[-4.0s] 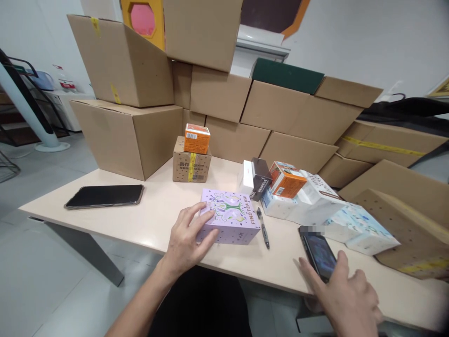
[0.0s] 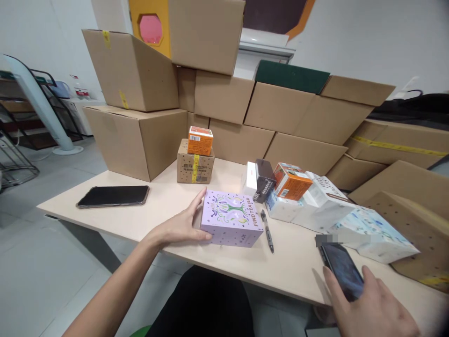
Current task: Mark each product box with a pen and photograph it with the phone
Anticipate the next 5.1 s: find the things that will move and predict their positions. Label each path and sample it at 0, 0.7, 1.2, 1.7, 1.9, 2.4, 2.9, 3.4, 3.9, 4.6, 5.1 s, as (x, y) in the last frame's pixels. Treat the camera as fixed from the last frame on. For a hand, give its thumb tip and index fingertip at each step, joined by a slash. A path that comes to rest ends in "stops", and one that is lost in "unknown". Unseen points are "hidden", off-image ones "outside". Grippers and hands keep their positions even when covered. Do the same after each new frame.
purple patterned box: (231, 218) (228, 182) (233, 175) stops
black phone in rugged case: (342, 270) (348, 277) stops
small orange product box: (200, 140) (200, 140) (204, 137) (217, 202) (227, 227) (229, 223) (232, 220) (236, 223) (232, 223) (236, 220) (234, 210)
left hand: (212, 236)/(206, 188) (219, 195)/(239, 184) (221, 149)/(213, 125) (205, 217)/(211, 195) (211, 246)/(222, 217) (218, 240)/(208, 201) (209, 207)/(216, 202) (216, 225)/(223, 206) (215, 210)/(219, 207) (218, 226)/(222, 204) (223, 232)/(217, 199)
right hand: (325, 268)/(363, 264) (298, 260)/(311, 251) (293, 258)/(305, 251) (288, 257)/(294, 249) (259, 244)/(258, 236) (248, 241)/(244, 226) (242, 240)/(253, 220) (246, 238)/(260, 218) (247, 240)/(251, 220) (230, 246)/(258, 216) (233, 229)/(251, 203)

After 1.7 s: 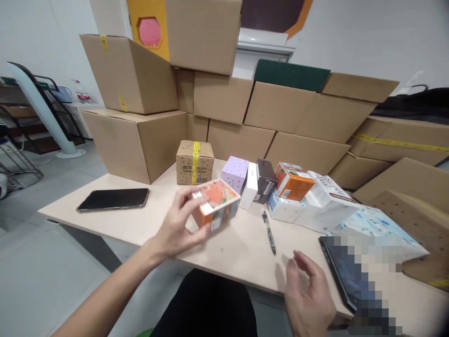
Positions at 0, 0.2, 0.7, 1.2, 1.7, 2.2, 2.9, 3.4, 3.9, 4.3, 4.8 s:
small orange product box: (216, 205) (226, 231) (229, 225) (232, 223) (236, 225) (232, 226) (236, 223) (234, 212) (233, 212) (234, 213) (231, 222)
left hand: (204, 220)/(210, 198) (211, 250)/(222, 220) (218, 244)/(208, 203) (208, 210)/(215, 204) (216, 228)/(223, 208) (214, 213)/(219, 209) (217, 230)/(222, 206) (223, 235)/(217, 201) (225, 234)/(213, 196) (225, 231)/(221, 201) (212, 215)/(214, 201)
right hand: (290, 260)/(296, 252) (260, 247)/(259, 239) (248, 244)/(244, 228) (242, 243)/(254, 222) (246, 241)/(260, 220) (248, 243)/(252, 222) (231, 249)/(259, 218) (233, 232)/(250, 205) (235, 229)/(244, 209) (239, 236)/(256, 212) (246, 240)/(245, 222)

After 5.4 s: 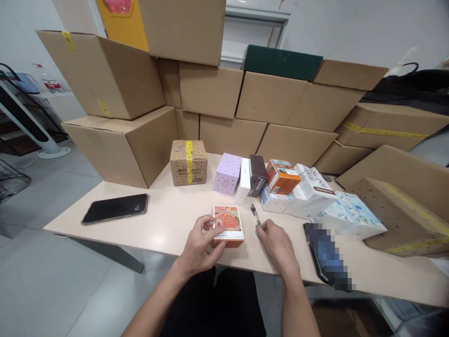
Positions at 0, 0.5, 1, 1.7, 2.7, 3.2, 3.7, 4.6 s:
black pen: (257, 219) (268, 213) (248, 212) (269, 217) (256, 213) stops
black phone in rugged case: (328, 256) (328, 256) (328, 256) (328, 256) (322, 249) (303, 247) (242, 227) (241, 224)
small orange product box: (228, 226) (233, 226) (227, 225) (232, 225) (236, 217) (236, 219) (226, 227) (226, 227)
left hand: (220, 242)/(225, 229) (229, 245)/(233, 233) (229, 244)/(233, 230) (228, 244)/(232, 231) (229, 231)/(234, 220) (230, 232)/(233, 218) (222, 231)/(222, 210) (228, 237)/(227, 213)
right hand: (257, 225)/(263, 233) (251, 206)/(246, 205) (232, 207)/(230, 213) (253, 206)/(247, 207) (307, 252)/(337, 252) (295, 249)/(318, 243) (238, 239)/(256, 219) (235, 238)/(256, 218)

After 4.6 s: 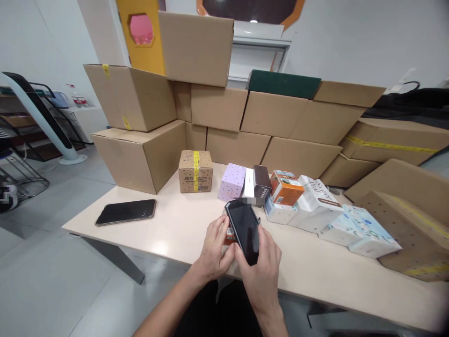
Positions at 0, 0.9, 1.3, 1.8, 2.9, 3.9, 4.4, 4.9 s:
black phone in rugged case: (244, 230) (244, 229) (247, 229) (302, 261) (310, 262) stops
small orange product box: (230, 234) (230, 234) (230, 234) (238, 226) (245, 195) (248, 172) stops
small dotted cardboard box with yellow tape: (196, 171) (196, 171) (196, 171) (196, 171) (195, 169) (189, 179) (181, 185) (188, 212)
left hand: (231, 244)/(231, 219) (229, 242)/(229, 217) (230, 243)/(228, 217) (230, 242)/(231, 217) (205, 182)/(200, 170) (185, 201)/(180, 188) (175, 207)/(172, 200) (154, 215)/(142, 204)
right hand: (239, 245)/(259, 226) (237, 243)/(257, 224) (241, 244)/(263, 224) (297, 270)/(317, 254) (238, 208)/(251, 191) (229, 218)/(227, 209) (184, 191)/(195, 166) (211, 235)/(218, 218)

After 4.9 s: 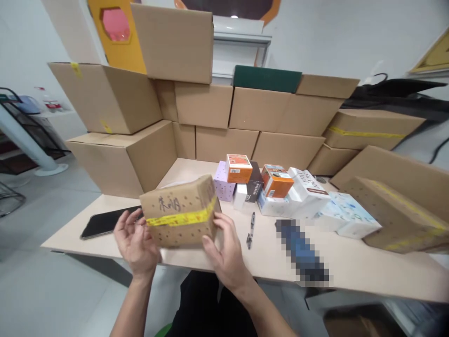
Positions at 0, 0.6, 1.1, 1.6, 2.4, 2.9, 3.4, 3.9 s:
black pen: (251, 230) (251, 230) (251, 230) (251, 230) hidden hidden (253, 217) (299, 214)
small dotted cardboard box with yellow tape: (181, 215) (207, 221) (209, 223) (207, 217) (220, 218) (218, 226) stops
left hand: (144, 223)/(130, 213) (164, 237)/(172, 222) (179, 245)/(170, 227) (184, 240)/(179, 221) (183, 235)/(174, 221) (180, 238)/(190, 235) (178, 238)/(186, 234) (183, 249)/(180, 226)
right hand: (205, 237)/(212, 219) (239, 253)/(234, 228) (232, 249)/(237, 227) (227, 253)/(236, 229) (238, 255)/(246, 239) (262, 246)/(256, 218) (248, 226)/(246, 223) (297, 210)/(287, 206)

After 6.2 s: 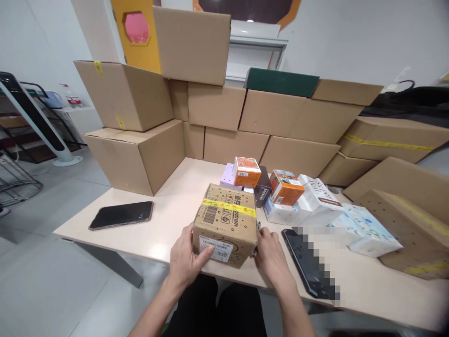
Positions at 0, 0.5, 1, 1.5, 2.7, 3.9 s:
black pen: (257, 239) (256, 246) (255, 255) stops
black phone in rugged case: (309, 264) (303, 256) (301, 265) (273, 257) (249, 246) (308, 262)
left hand: (208, 242)/(198, 224) (204, 244)/(196, 228) (210, 277)/(220, 274) (253, 285)/(239, 232) (236, 257)/(225, 216) (229, 266)/(234, 250)
right hand: (263, 246)/(252, 236) (292, 262)/(317, 251) (296, 270)/(316, 254) (261, 261)/(302, 237) (244, 256)/(281, 233) (288, 262)/(339, 252)

